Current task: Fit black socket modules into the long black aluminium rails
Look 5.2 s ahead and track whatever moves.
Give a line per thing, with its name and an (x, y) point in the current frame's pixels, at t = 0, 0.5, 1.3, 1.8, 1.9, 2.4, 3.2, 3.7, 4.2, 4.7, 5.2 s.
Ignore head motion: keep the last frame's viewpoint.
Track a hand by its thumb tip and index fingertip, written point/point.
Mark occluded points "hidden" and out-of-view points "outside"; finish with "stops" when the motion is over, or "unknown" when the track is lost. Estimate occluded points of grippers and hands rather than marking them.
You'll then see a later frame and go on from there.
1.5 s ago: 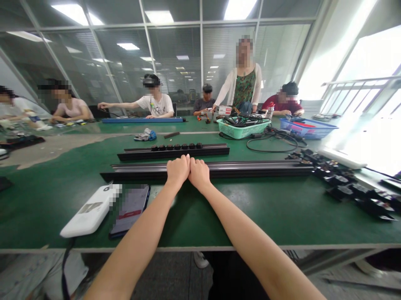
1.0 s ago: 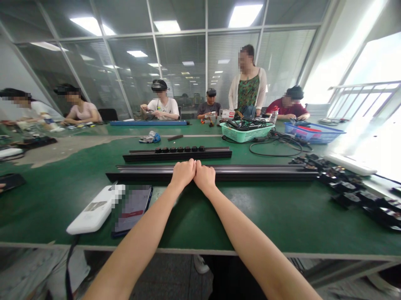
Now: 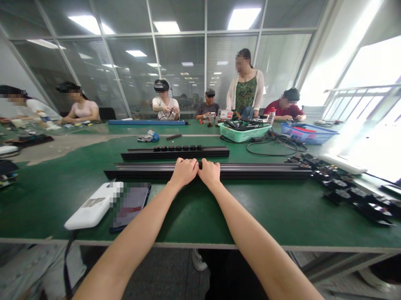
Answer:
black socket module: (200, 165) (202, 165) (205, 164) (206, 164) (205, 164) (207, 165) (210, 166) (213, 165) (213, 166) stops
right hand: (199, 164)/(201, 166) (199, 164)/(206, 167) (203, 164)/(208, 165) (204, 163)/(208, 164) (204, 163)/(208, 164) (204, 165)/(210, 165) (207, 164)/(212, 167) (209, 164)/(214, 167) (209, 164)/(215, 166) stops

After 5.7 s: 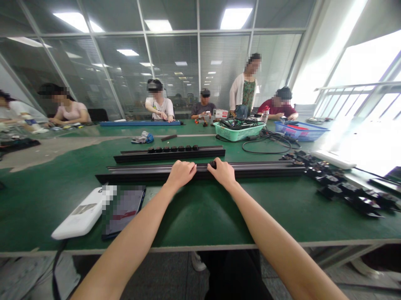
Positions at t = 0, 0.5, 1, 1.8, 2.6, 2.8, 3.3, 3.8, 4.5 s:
black socket module: (214, 165) (215, 165) (216, 165) (218, 164) (220, 164) (220, 164) (222, 164) stops
right hand: (209, 165)/(215, 165) (209, 164)/(216, 164) (210, 165)/(215, 164) (213, 164)/(217, 164) (216, 164)/(220, 165) (217, 164)/(221, 166) (219, 164)/(222, 166) (220, 164)/(223, 165) (222, 163)/(226, 164)

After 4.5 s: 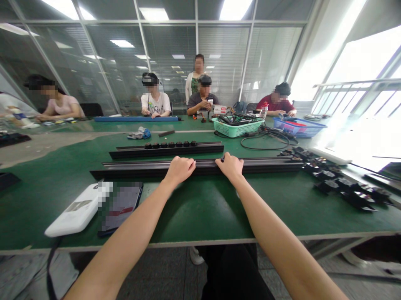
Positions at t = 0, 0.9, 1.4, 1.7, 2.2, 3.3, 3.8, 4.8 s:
black socket module: (223, 159) (225, 159) (226, 159) (226, 159) (228, 159) (232, 159) (235, 159) (241, 160)
right hand: (220, 159)/(224, 160) (222, 159)/(226, 161) (224, 159)/(228, 160) (224, 159)/(228, 161) (225, 159)/(229, 161) (230, 158)/(234, 161) (231, 160)/(235, 160) (235, 159)/(243, 165)

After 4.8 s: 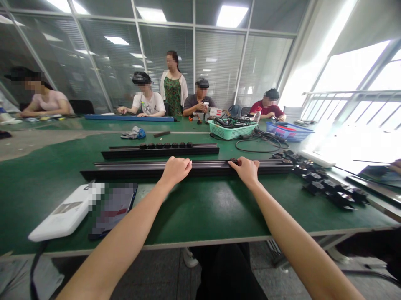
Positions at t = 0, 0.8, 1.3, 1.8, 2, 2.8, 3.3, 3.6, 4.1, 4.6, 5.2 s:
black socket module: (236, 162) (237, 161) (238, 161) (239, 162) (239, 162) (239, 162) (239, 162) (242, 162) stops
right hand: (230, 160)/(237, 167) (232, 160)/(238, 166) (233, 160)/(239, 166) (235, 161)/(240, 166) (235, 161)/(239, 165) (235, 161)/(240, 163) (235, 161)/(239, 163) (238, 161)/(243, 162) stops

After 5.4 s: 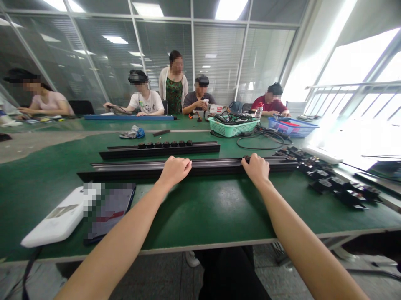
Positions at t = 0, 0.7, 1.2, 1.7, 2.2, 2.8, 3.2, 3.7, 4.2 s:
black socket module: (247, 159) (253, 159) (256, 159) (259, 158) (262, 160) (264, 160) (265, 159) (266, 160) (268, 160)
right hand: (244, 159)/(250, 161) (251, 159)/(257, 160) (254, 159)/(260, 160) (252, 161)/(259, 162) (254, 159)/(259, 162) (256, 159)/(261, 161) (254, 157)/(261, 161) (256, 157)/(263, 163) (259, 158)/(265, 162)

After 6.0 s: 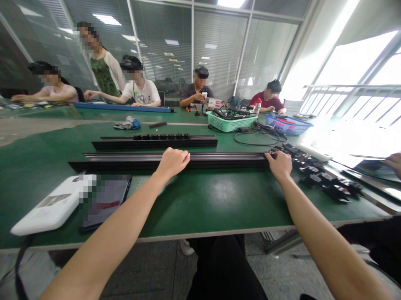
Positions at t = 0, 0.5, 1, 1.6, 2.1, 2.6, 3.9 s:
black socket module: (273, 155) (275, 155) (277, 155) (277, 153) (279, 156) (282, 156) (290, 156)
right hand: (267, 152)/(271, 155) (268, 153)/(272, 156) (270, 154)/(276, 155) (269, 155)/(276, 156) (271, 154)/(276, 157) (274, 155)/(278, 155) (283, 155)/(287, 155)

